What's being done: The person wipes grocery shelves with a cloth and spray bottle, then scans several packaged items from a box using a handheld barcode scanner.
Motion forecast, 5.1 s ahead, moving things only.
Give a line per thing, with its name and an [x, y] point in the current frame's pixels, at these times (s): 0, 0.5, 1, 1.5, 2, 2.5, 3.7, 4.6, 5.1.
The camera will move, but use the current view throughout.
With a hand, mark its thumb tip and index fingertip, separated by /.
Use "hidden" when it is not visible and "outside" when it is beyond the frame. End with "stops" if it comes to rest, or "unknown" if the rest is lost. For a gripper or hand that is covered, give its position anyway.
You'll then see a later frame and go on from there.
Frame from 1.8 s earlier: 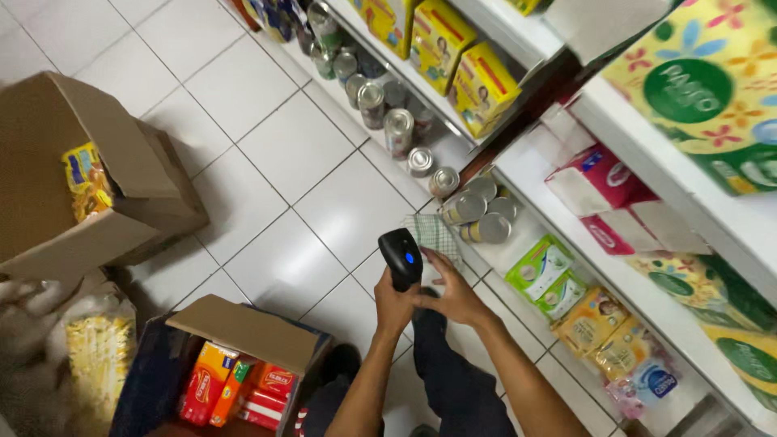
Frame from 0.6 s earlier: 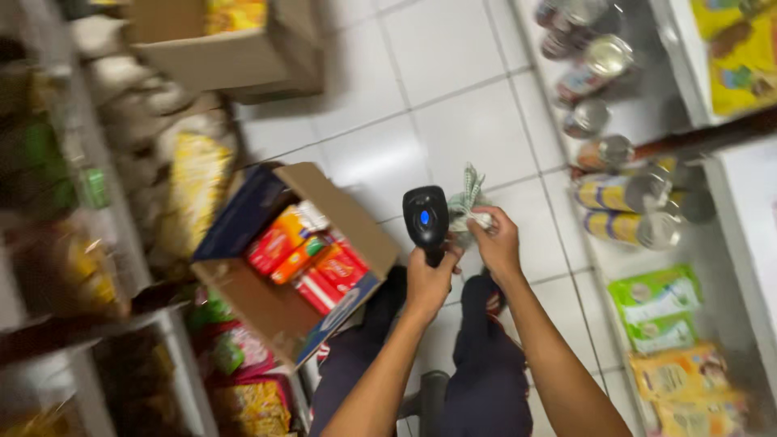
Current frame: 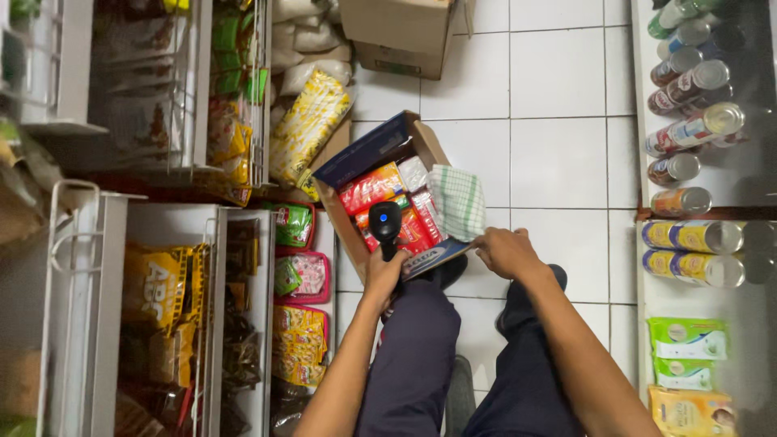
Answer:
black handheld barcode scanner: [385, 223] [441, 223] [454, 208] [452, 208] [465, 225] [510, 337] outside outside outside
orange Nice tissue pack: [368, 214] [368, 214] [368, 214] [401, 192] [392, 207] [415, 355] outside outside outside
left hand: [408, 252]/[407, 244] [448, 254]/[433, 226] [413, 221]/[406, 207] [399, 222]/[398, 213] [387, 231]/[384, 217] [403, 373]/[386, 306] [445, 399]/[433, 351] outside outside
right hand: [480, 249]/[476, 245] [438, 255]/[441, 236] [448, 223]/[445, 227] [446, 225]/[447, 228] [456, 245]/[459, 245] [478, 361]/[484, 339] outside outside outside

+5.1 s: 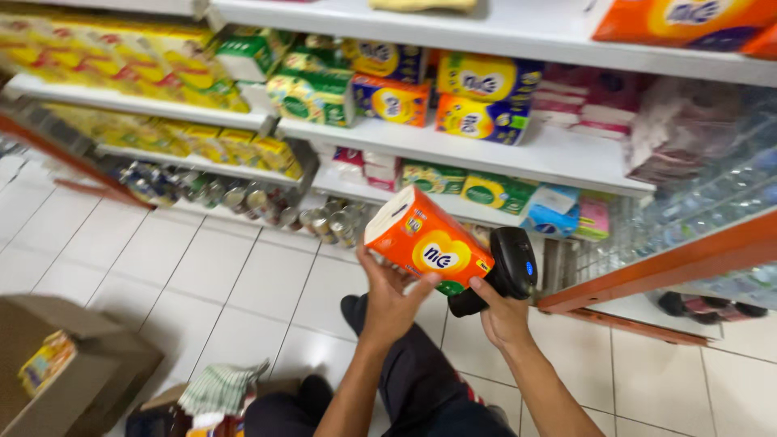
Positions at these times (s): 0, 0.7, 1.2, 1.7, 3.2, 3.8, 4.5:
black handheld barcode scanner: [512, 263] [622, 229] outside outside [203, 349] [206, 363] [198, 347]
green and white checked cloth: [221, 388] [221, 388] [221, 388] [221, 388] [221, 388] [221, 388] [202, 329]
orange Nice tissue pack: [430, 245] [532, 182] outside outside hidden hidden hidden
left hand: [435, 274]/[375, 225] [536, 184]/[484, 148] [733, 6]/outside outside [222, 431]/[218, 429] [224, 398]/[203, 397] [201, 366]/[180, 353]
right hand: [474, 282]/[493, 245] [578, 230]/[596, 216] outside outside [203, 374]/[198, 367] [207, 379]/[212, 369] [196, 365]/[197, 354]

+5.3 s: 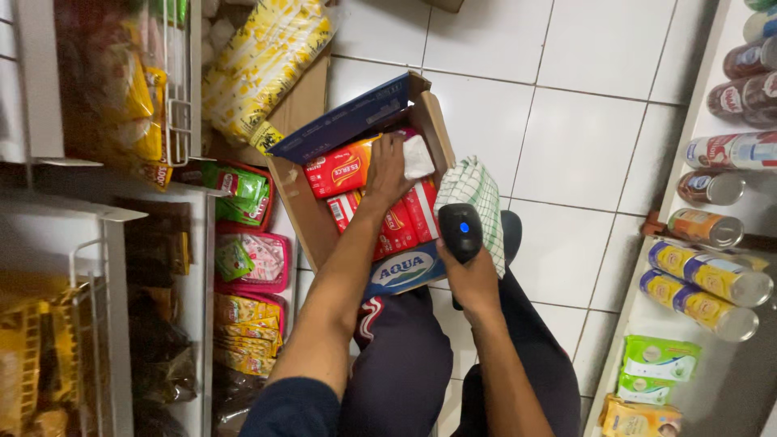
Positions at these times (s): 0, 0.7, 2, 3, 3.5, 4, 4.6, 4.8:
black handheld barcode scanner: [460, 232] [458, 329] outside outside outside [535, 313] [433, 296] [475, 335]
green and white checked cloth: [471, 198] [416, 291] [488, 415] [474, 391] [528, 364] [489, 222] [430, 214] [427, 214]
pink Jolly tissue pack: [414, 155] [362, 299] outside outside outside [324, 412] [375, 393] [389, 404]
left hand: [418, 175]/[403, 136] [336, 303]/[325, 238] outside/[432, 423] [375, 433]/[433, 404] [291, 436]/[384, 396] [260, 420]/[347, 368] [316, 400]/[377, 359] [351, 420]/[399, 368]
right hand: [440, 242]/[445, 242] [432, 365]/[440, 333] outside outside outside [493, 326]/[519, 313] [419, 323]/[431, 297] [444, 356]/[444, 339]

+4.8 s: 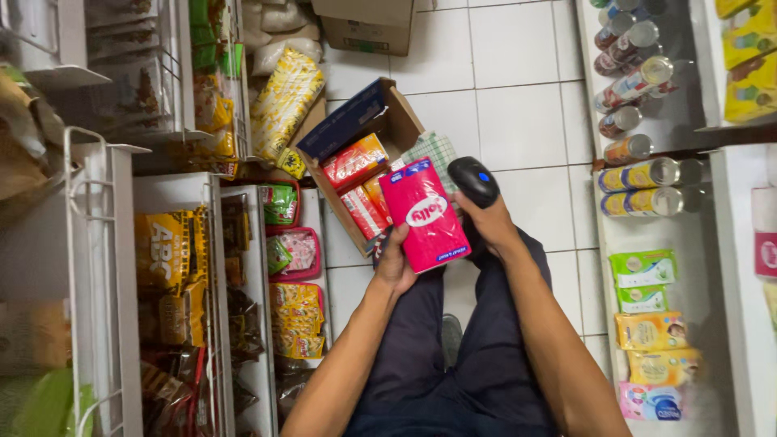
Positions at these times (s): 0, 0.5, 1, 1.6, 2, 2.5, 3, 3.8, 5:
black handheld barcode scanner: [474, 182] [531, 223] [518, 243] [492, 243] [467, 261] [465, 267] [534, 249] [668, 323] outside
pink Jolly tissue pack: [425, 215] [475, 232] [459, 228] [463, 215] [472, 211] [469, 211] [483, 241] [625, 262] hidden
left hand: [403, 224]/[427, 209] [466, 242]/[460, 208] [445, 228]/[433, 192] [422, 211]/[447, 191] [441, 221]/[434, 187] [440, 223]/[429, 189] [486, 291]/[460, 248] [617, 278]/[568, 180] unknown
right hand: [456, 197]/[454, 196] [488, 242]/[502, 233] [486, 264]/[500, 250] [465, 254]/[481, 240] [443, 277]/[445, 273] [439, 285]/[441, 280] [513, 262]/[516, 243] [604, 306]/[638, 293] outside

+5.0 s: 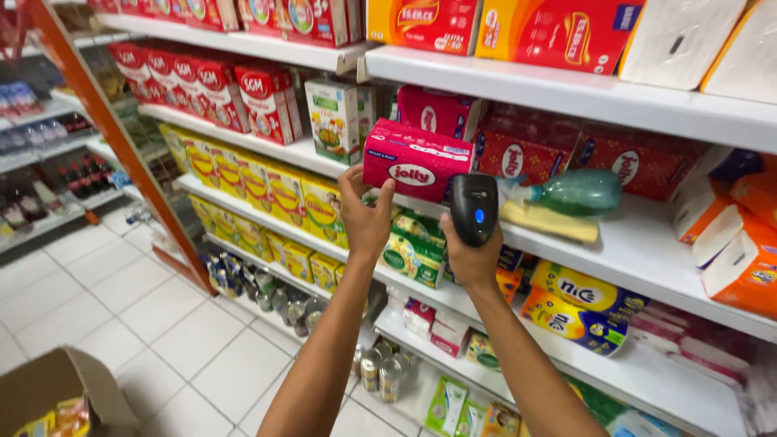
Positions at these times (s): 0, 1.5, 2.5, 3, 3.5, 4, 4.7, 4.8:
black handheld barcode scanner: [474, 210] [365, 302] outside outside outside outside outside outside
pink Jolly tissue pack: [418, 163] [409, 139] hidden hidden hidden hidden hidden hidden
left hand: [391, 181]/[364, 166] [323, 336]/[322, 320] outside outside outside outside outside outside
right hand: [444, 216]/[459, 204] [337, 317]/[338, 304] outside outside outside outside outside outside

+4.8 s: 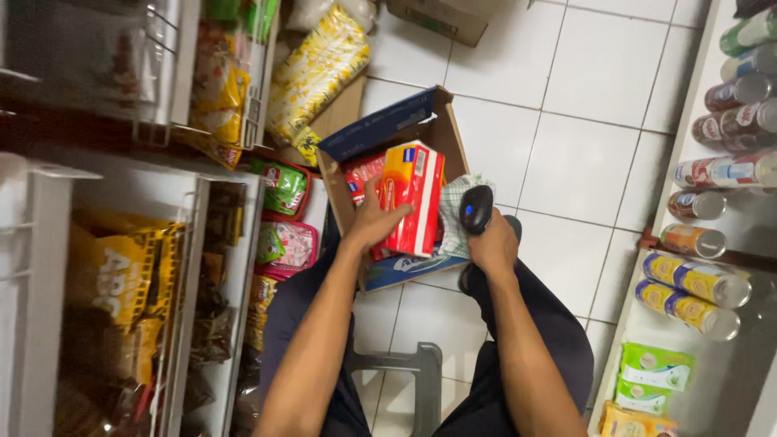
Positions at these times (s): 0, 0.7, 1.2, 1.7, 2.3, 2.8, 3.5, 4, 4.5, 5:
black handheld barcode scanner: [476, 209] [475, 215] [465, 232] [524, 214] [546, 213] [537, 212] [522, 213] [507, 204] [514, 205] [529, 205]
green and white checked cloth: [456, 216] [447, 218] [432, 224] [485, 220] [507, 215] [499, 216] [483, 213] [463, 209] [457, 213] [479, 225]
red and yellow Essence tissue pack: [409, 199] [431, 191] [419, 197] [436, 216] [450, 200] [446, 200] [432, 201] [424, 188] [392, 157] [425, 183]
left hand: [410, 210]/[378, 175] [433, 209]/[403, 164] [428, 230]/[395, 176] [424, 226]/[422, 175] [414, 185]/[425, 167] [415, 201]/[423, 165] [412, 199]/[424, 184] [420, 200]/[405, 167] [387, 169]/[374, 152] [422, 192]/[408, 162]
right hand: [472, 225]/[483, 214] [450, 234]/[461, 217] [441, 254]/[452, 239] [485, 230]/[496, 202] [506, 221]/[496, 197] [497, 222]/[482, 203] [482, 221]/[489, 194] [471, 216]/[477, 199] [478, 225]/[488, 205] [505, 216]/[523, 208]

